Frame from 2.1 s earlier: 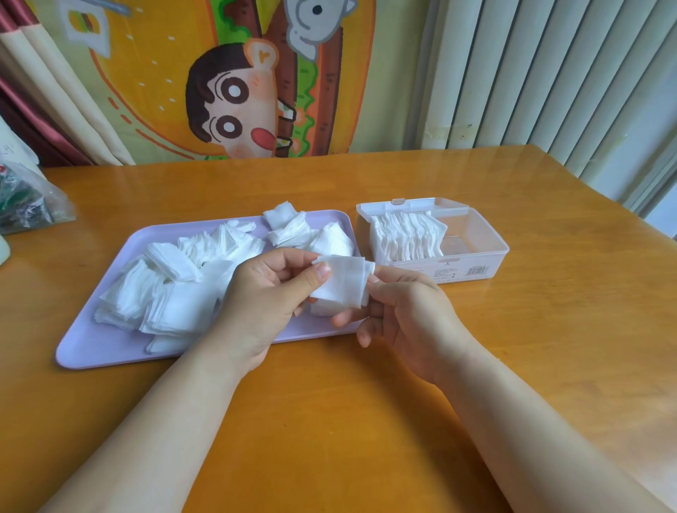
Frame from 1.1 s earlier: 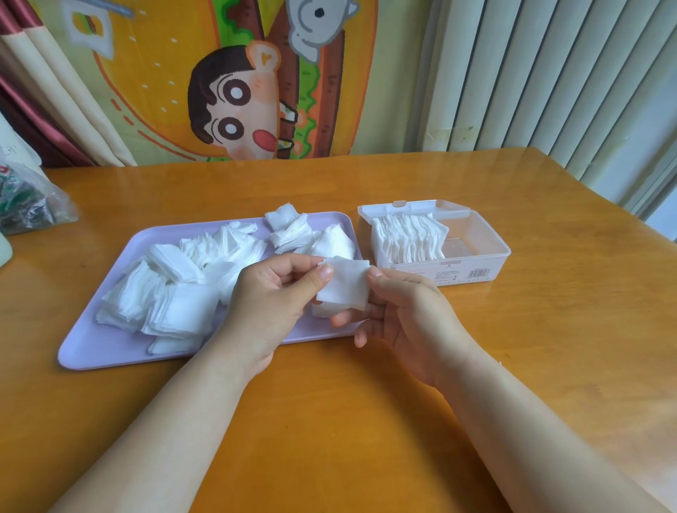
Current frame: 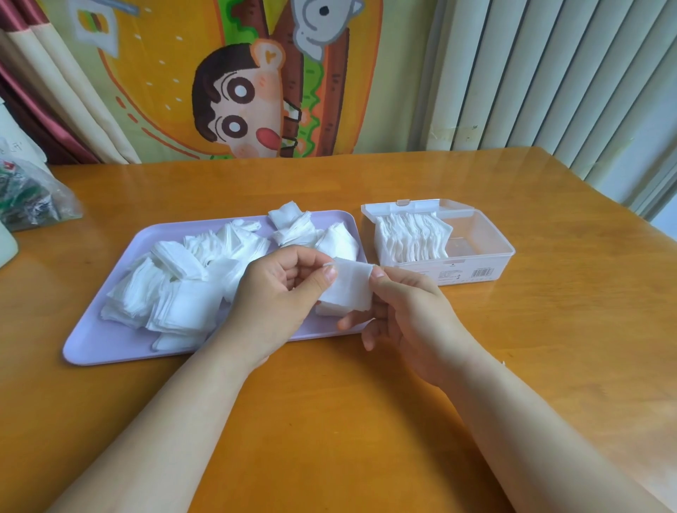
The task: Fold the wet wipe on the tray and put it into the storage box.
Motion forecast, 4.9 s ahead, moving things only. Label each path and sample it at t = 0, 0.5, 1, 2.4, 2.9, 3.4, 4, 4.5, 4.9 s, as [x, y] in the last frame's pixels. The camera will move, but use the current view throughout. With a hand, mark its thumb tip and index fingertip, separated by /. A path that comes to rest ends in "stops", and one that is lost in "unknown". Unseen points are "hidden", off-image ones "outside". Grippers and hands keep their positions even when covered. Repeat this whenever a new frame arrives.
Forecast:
stack of white wipes: [348, 283] [350, 284] [378, 272] [362, 281] [342, 291] [387, 267] [383, 273] [383, 273] [353, 287]
left hand: [329, 270]/[331, 267] [333, 273]/[329, 255] [332, 279]/[334, 270] [335, 280]/[334, 249] [335, 283]/[329, 251] [339, 297]/[335, 283] [333, 293]/[326, 285] [319, 269]/[317, 267] [342, 283]/[340, 268]
right hand: [370, 274]/[343, 286] [349, 286]/[338, 286] [388, 262]/[374, 275] [365, 274]/[365, 280] [361, 277]/[336, 289] [400, 260]/[392, 269] [394, 266]/[386, 274] [395, 266]/[388, 273] [364, 276]/[351, 276]

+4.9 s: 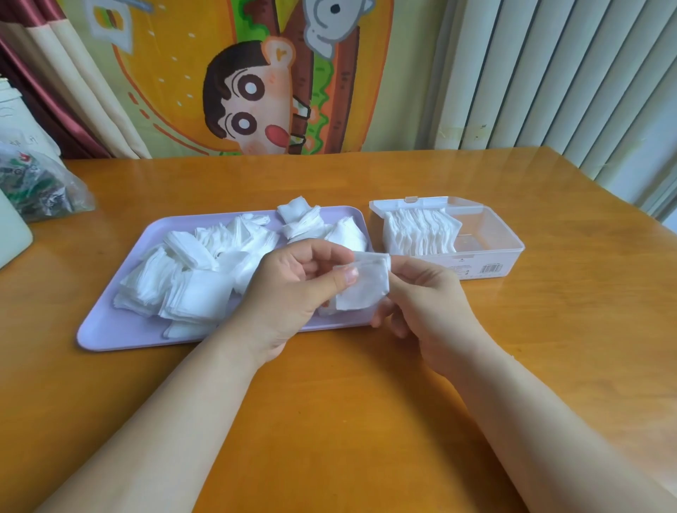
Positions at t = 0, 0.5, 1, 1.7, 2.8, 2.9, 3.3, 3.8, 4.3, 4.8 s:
stack of white wipes: [363, 279] [352, 283] [354, 284] [387, 265] [385, 265] [381, 268] [356, 276] stops
white folded wipe: hidden hidden hidden [345, 296] [333, 271] [334, 268] [348, 279] stops
left hand: [351, 275]/[350, 259] [343, 270]/[340, 256] [346, 269]/[338, 258] [338, 294]/[334, 283] [319, 257]/[328, 248] [323, 259]/[332, 247] [339, 268]/[337, 257] [341, 267]/[339, 259] stops
right hand: [373, 268]/[361, 268] [370, 278]/[353, 280] [362, 265]/[353, 284] [402, 264]/[399, 267] [398, 262]/[396, 265] [392, 263]/[389, 267] [367, 268]/[355, 271] [367, 275]/[353, 279] [368, 276]/[353, 279] [365, 264]/[358, 289]

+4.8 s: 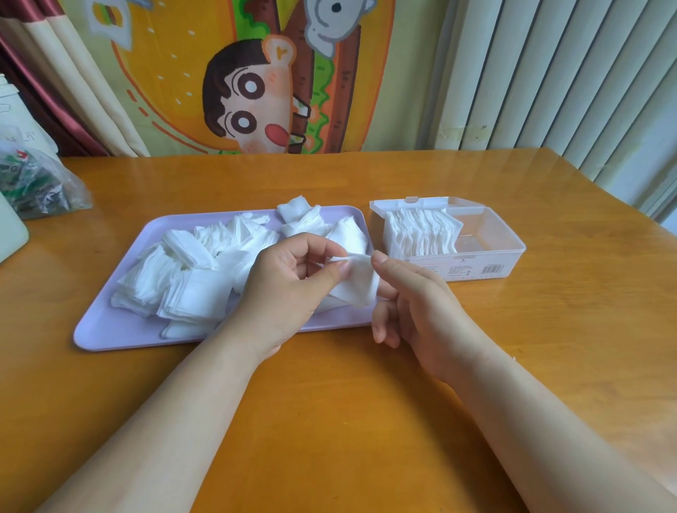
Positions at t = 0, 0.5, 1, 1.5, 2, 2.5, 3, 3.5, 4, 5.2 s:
stack of white wipes: [354, 279] [361, 283] [367, 273] [356, 279] [354, 281] [356, 280] [363, 276] [385, 265] [381, 269] [359, 277]
white folded wipe: [353, 279] [359, 282] [339, 250] [356, 279] hidden hidden hidden hidden hidden hidden
white folded wipe: [330, 304] [330, 304] [330, 304] [330, 304] [330, 304] [333, 303] [335, 303] [337, 302] [329, 287] [349, 291]
left hand: [347, 265]/[343, 258] [346, 263]/[352, 253] [316, 240]/[321, 234] [340, 263]/[344, 255] [341, 265]/[346, 258] [341, 268]/[339, 247] [336, 266]/[347, 250] [334, 297]/[326, 283] [329, 292]/[329, 284] [342, 286]/[336, 271]
right hand: [366, 264]/[359, 289] [375, 268]/[367, 285] [384, 263]/[387, 279] [376, 261]/[364, 280] [378, 262]/[365, 284] [367, 276]/[360, 273] [372, 270]/[363, 263] [398, 264]/[391, 273] [393, 267]/[386, 270] [366, 284]/[363, 272]

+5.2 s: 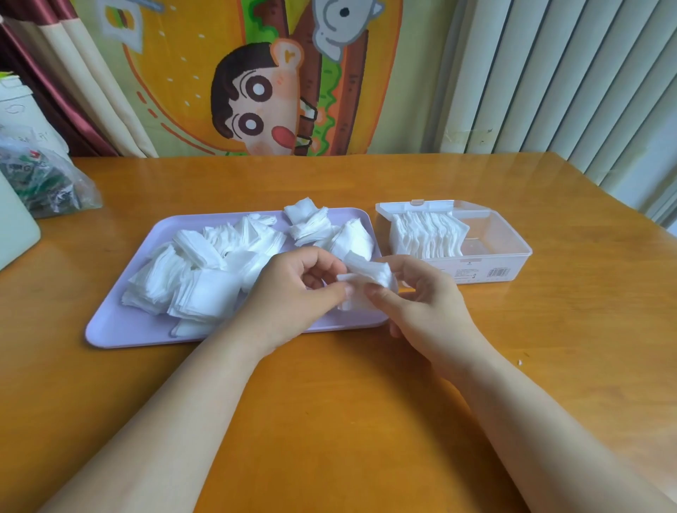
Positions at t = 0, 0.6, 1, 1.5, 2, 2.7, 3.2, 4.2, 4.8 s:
stack of white wipes: [366, 279] [355, 292] [358, 288] [370, 281] [369, 284] [367, 284] [370, 289] [366, 282] [384, 263]
left hand: [350, 287]/[344, 273] [355, 313]/[353, 271] [352, 297]/[346, 270] [356, 283]/[357, 270] [359, 284]/[362, 276] [348, 275]/[355, 274] [349, 279]/[364, 275] [362, 287]/[350, 279] [365, 260]/[361, 227]
right hand: [373, 286]/[371, 274] [371, 298]/[360, 265] [367, 289]/[366, 264] [377, 270]/[374, 273] [368, 285]/[374, 251] [366, 296]/[369, 257] [371, 300]/[367, 260] [374, 284]/[373, 256] [384, 262]/[400, 228]

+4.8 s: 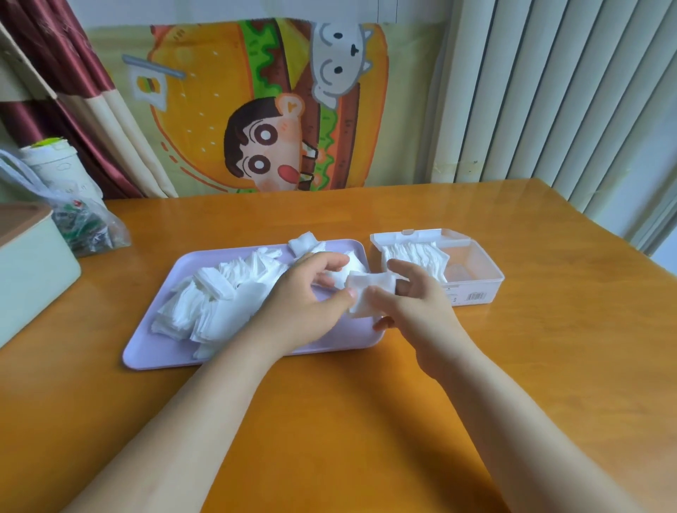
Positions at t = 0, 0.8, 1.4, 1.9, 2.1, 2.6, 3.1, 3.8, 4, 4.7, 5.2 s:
stack of white wipes: [370, 292] [473, 230] [447, 258] hidden hidden hidden hidden hidden hidden hidden hidden
small stack of white wipes: hidden hidden hidden hidden hidden hidden [295, 316] [314, 308] [341, 294] [363, 304] [363, 310]
left hand: [354, 290]/[350, 262] [438, 261]/[429, 222] [419, 265]/[415, 257] [362, 279]/[364, 261] [282, 305]/[280, 277] [294, 326]/[300, 292] [271, 316]/[275, 299] [278, 315]/[285, 299] [296, 297]/[300, 282] [345, 298]/[353, 301] [344, 302]/[350, 308]
right hand: [370, 291]/[385, 260] [479, 231]/[489, 251] [456, 246]/[461, 252] [399, 239]/[400, 246] [321, 293]/[312, 290] [330, 303]/[320, 292] [328, 309]/[317, 295] [313, 317]/[327, 312] [339, 307]/[346, 302] [379, 301]/[376, 296] [373, 303]/[378, 283]

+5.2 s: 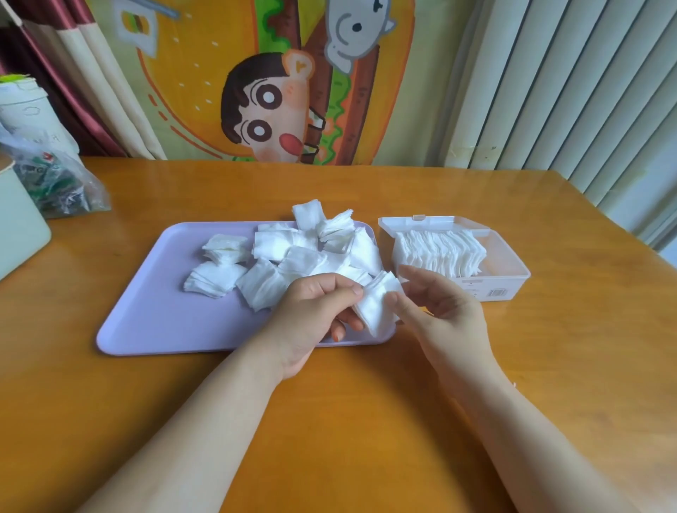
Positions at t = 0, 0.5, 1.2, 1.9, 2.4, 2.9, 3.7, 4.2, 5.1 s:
small stack of white wipes: [378, 304] [375, 308] [385, 298] [383, 311] [383, 311] [379, 305] [358, 296] [368, 294] [351, 305]
white folded wipes: [261, 285] [261, 285] [261, 285] [261, 285] [261, 285] [269, 283] [280, 280] [326, 264] [347, 305]
left hand: [357, 293]/[363, 300] [353, 290]/[359, 295] [363, 298]/[359, 286] [373, 306]/[362, 300] [363, 289]/[357, 281] [308, 269]/[312, 256] [284, 292]/[282, 279] [318, 254]/[322, 249] [352, 300]/[341, 285]
right hand: [389, 296]/[397, 275] [391, 303]/[400, 300] [395, 301]/[387, 289] [393, 307]/[383, 286] [394, 298]/[389, 293] [382, 306]/[378, 296] [361, 290]/[362, 296] [373, 288]/[364, 284] [370, 295]/[348, 296]

